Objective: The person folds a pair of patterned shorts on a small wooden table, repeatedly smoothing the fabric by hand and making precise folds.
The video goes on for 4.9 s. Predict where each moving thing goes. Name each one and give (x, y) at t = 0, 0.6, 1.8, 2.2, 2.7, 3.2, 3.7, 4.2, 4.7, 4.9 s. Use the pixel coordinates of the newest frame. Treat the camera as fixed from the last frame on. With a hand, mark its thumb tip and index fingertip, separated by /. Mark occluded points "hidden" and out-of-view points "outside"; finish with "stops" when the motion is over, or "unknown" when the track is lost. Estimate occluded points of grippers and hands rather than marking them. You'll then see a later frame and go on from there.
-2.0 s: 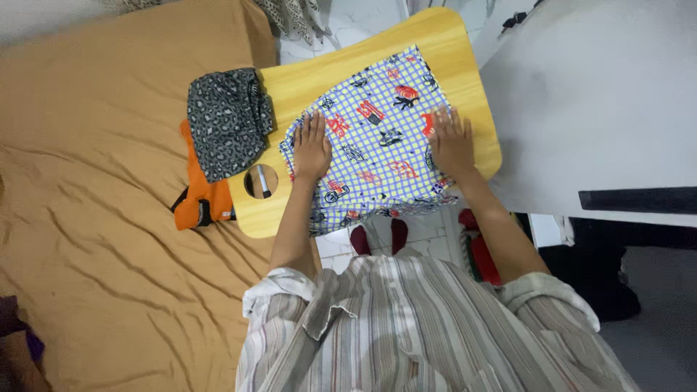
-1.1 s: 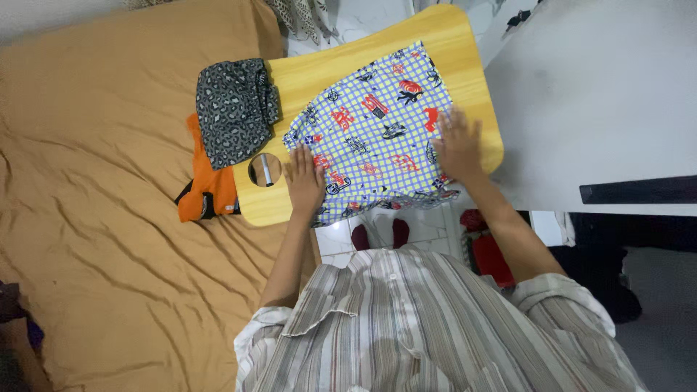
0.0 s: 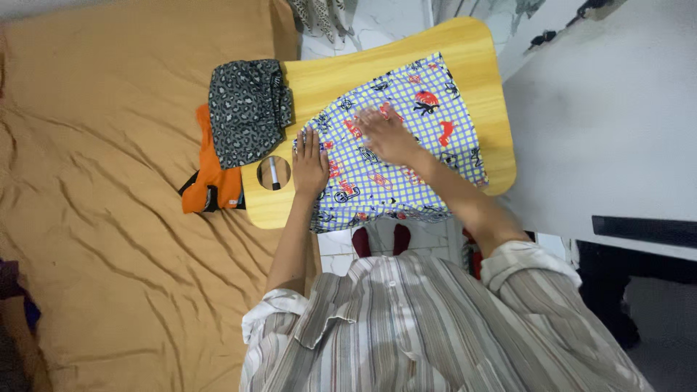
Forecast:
blue checked patterned shorts: (392, 152) (392, 152) (376, 124) (380, 96) (379, 103) (395, 106) (393, 109) (393, 109) (384, 103) (384, 90)
left hand: (324, 152)/(314, 132) (326, 155)/(316, 134) (293, 77)/(290, 67) (294, 54)/(280, 43) (292, 142)/(287, 137) (309, 177)/(305, 168) (306, 166)/(318, 142) (315, 182)/(321, 161) (297, 160)/(298, 153) (291, 129)/(295, 139)
right hand: (366, 144)/(358, 120) (445, 78)/(449, 55) (483, 34)/(478, 15) outside (458, 142)/(468, 141) (491, 101)/(500, 87) (476, 184)/(478, 166) (476, 173)/(463, 158) (488, 151)/(482, 152) (480, 105)/(474, 110)

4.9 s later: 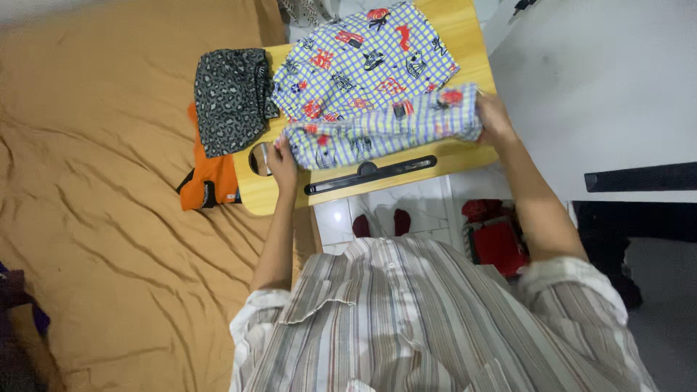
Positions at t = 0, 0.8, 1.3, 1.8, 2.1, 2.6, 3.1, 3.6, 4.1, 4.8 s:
left hand: (284, 137)/(290, 146) (287, 153)/(296, 154) (297, 156)/(304, 161) (300, 150)/(306, 163) (319, 149)/(310, 134) (333, 149)/(326, 125) (333, 149)/(324, 125) (335, 147)/(327, 124) (336, 148)/(327, 124) (315, 150)/(306, 149)
right hand: (470, 101)/(464, 106) (478, 100)/(472, 100) (463, 124)/(478, 124) (471, 135)/(482, 138) (411, 121)/(411, 100) (425, 109)/(426, 82) (358, 131)/(349, 108) (407, 94)/(411, 72) (422, 123)/(421, 98) (461, 110)/(478, 110)

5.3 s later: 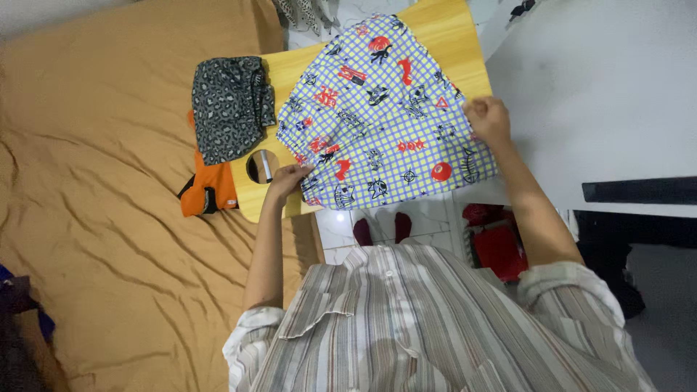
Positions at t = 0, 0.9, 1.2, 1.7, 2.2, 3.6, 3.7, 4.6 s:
blue checked patterned shorts: (381, 123) (381, 130) (381, 128) (382, 133) (387, 145) (382, 139) (380, 137) (389, 141)
left hand: (310, 169)/(310, 175) (289, 116)/(294, 119) (290, 114)/(290, 111) (282, 129)/(280, 119) (281, 146)/(283, 140) (280, 138)/(284, 140) (277, 144)/(279, 148) (337, 136)/(326, 113)
right hand: (463, 106)/(475, 105) (412, 60)/(422, 42) (419, 50)/(419, 50) (451, 67)/(453, 37) (482, 124)/(481, 125) (449, 146)/(454, 150) (463, 140)/(462, 144) (407, 115)/(414, 90)

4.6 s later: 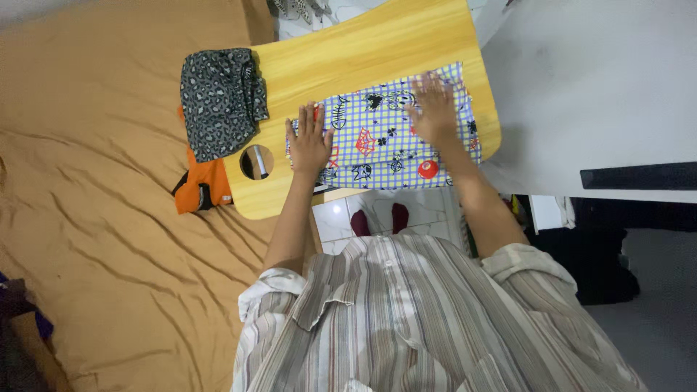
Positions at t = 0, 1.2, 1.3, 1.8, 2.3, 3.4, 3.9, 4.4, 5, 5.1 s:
left hand: (333, 130)/(321, 105) (331, 130)/(317, 107) (330, 130)/(316, 106) (330, 130)/(317, 107) (310, 127)/(303, 110) (307, 127)/(296, 106) stops
right hand: (405, 106)/(412, 78) (465, 61)/(463, 57) (459, 56)/(466, 67) (467, 52)/(466, 61) (381, 120)/(381, 93) (434, 117)/(459, 93) (429, 113)/(447, 84) (330, 132)/(323, 108) (427, 77)/(444, 50) (388, 92)/(399, 65)

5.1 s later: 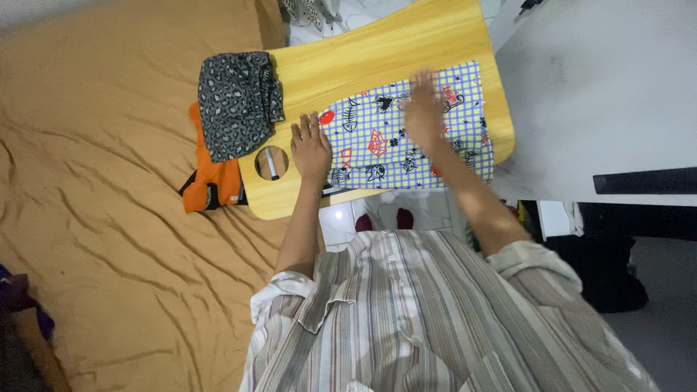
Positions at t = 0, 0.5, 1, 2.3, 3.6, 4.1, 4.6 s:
blue checked patterned shorts: (402, 132) (402, 132) (402, 132) (402, 132) (388, 119) (391, 119) (379, 55)
left hand: (321, 132)/(312, 113) (327, 127)/(319, 108) (365, 121)/(358, 99) (312, 107)/(302, 91) (300, 127)/(286, 119) (299, 121)/(304, 126) (274, 85)/(271, 68)
right hand: (405, 100)/(416, 73) (442, 125)/(452, 100) (431, 117)/(436, 92) (453, 71)/(462, 46) (463, 111)/(479, 89) (457, 101)/(457, 94) (474, 44)/(473, 38)

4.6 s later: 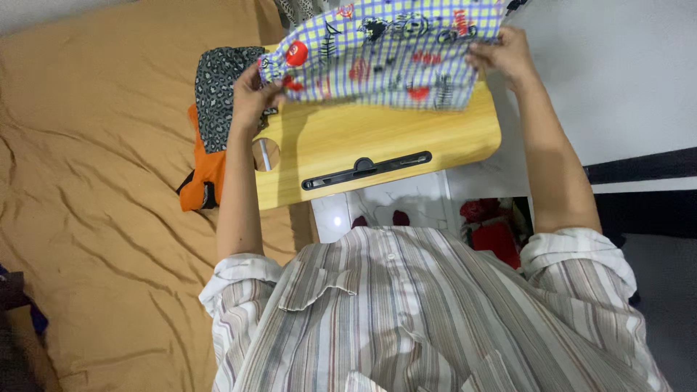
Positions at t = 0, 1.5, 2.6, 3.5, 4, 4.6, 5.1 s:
blue checked patterned shorts: (381, 54) (396, 111) stops
left hand: (280, 84)/(278, 68) (315, 139)/(312, 148) (346, 134)/(337, 111) (335, 118)/(328, 99) stops
right hand: (472, 46)/(471, 40) (478, 115)/(484, 122) (443, 126)/(453, 101) (436, 69)/(437, 46) (349, 114)/(346, 90) (413, 94)/(416, 69) (414, 130)/(409, 108)

